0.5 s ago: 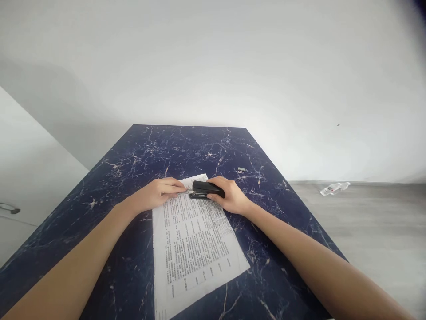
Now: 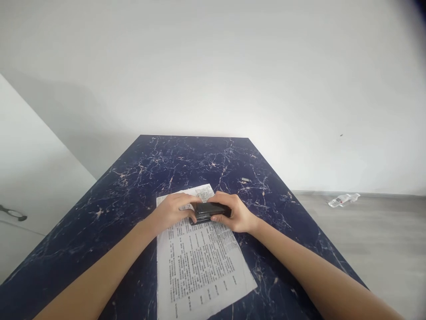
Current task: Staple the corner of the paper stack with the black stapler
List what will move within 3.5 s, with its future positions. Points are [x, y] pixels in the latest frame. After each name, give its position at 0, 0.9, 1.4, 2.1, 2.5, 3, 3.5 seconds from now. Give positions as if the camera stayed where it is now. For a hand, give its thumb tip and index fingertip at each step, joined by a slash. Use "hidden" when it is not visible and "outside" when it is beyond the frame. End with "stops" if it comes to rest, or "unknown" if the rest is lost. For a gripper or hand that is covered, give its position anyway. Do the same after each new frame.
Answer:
black stapler: [208, 212] [232, 193] [225, 209] [217, 217] stops
stack of printed paper: [200, 254] [195, 248] [184, 243] stops
left hand: [198, 212]/[204, 206] [183, 196]/[186, 192] [177, 187]/[180, 189] stops
right hand: [212, 219]/[208, 210] [232, 195]/[229, 189] [225, 216]/[221, 208] [216, 200]/[220, 215] stops

